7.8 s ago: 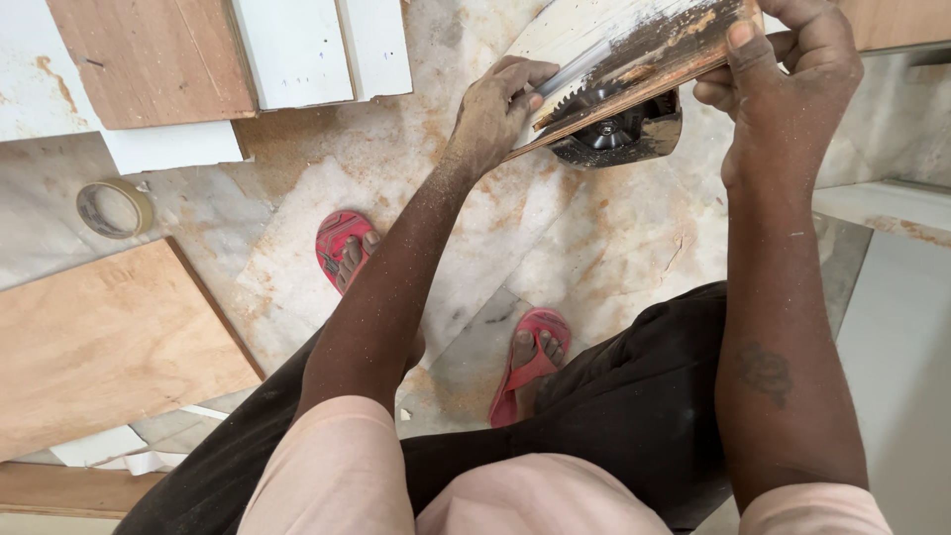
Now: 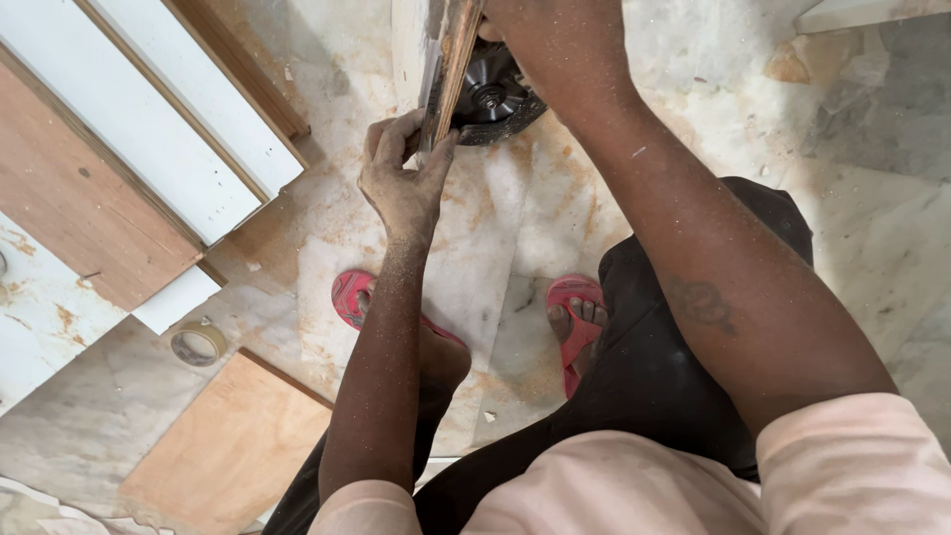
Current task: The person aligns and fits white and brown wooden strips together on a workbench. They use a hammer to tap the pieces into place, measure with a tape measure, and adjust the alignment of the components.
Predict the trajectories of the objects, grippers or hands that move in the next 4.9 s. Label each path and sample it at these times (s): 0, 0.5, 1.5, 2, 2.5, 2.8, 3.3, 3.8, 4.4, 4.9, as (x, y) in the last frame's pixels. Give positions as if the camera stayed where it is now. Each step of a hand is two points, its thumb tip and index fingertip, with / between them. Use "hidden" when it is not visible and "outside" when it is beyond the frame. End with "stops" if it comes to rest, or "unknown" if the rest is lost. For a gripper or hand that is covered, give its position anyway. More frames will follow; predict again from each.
circular saw with plywood base plate: (470, 74) (465, 73) (467, 86) (465, 82) (465, 82) (463, 83) (460, 87) stops
right hand: (489, 4)/(491, 2) outside/(483, 2) outside/(484, 13) outside/(479, 7) outside/(481, 4) outside/(481, 12) (476, 13)/outside outside stops

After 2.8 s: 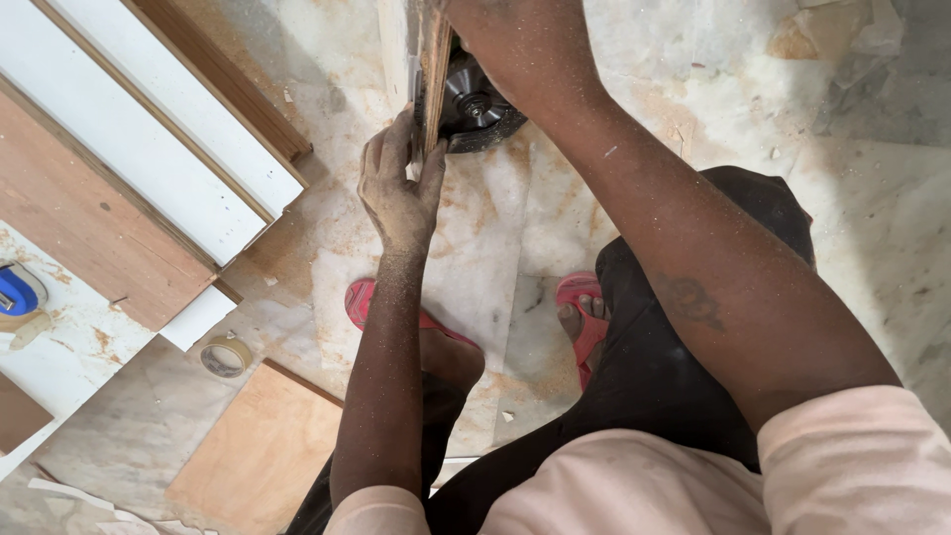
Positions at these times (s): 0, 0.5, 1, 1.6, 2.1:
right hand: outside/(461, 10) (456, 12)/outside outside stops

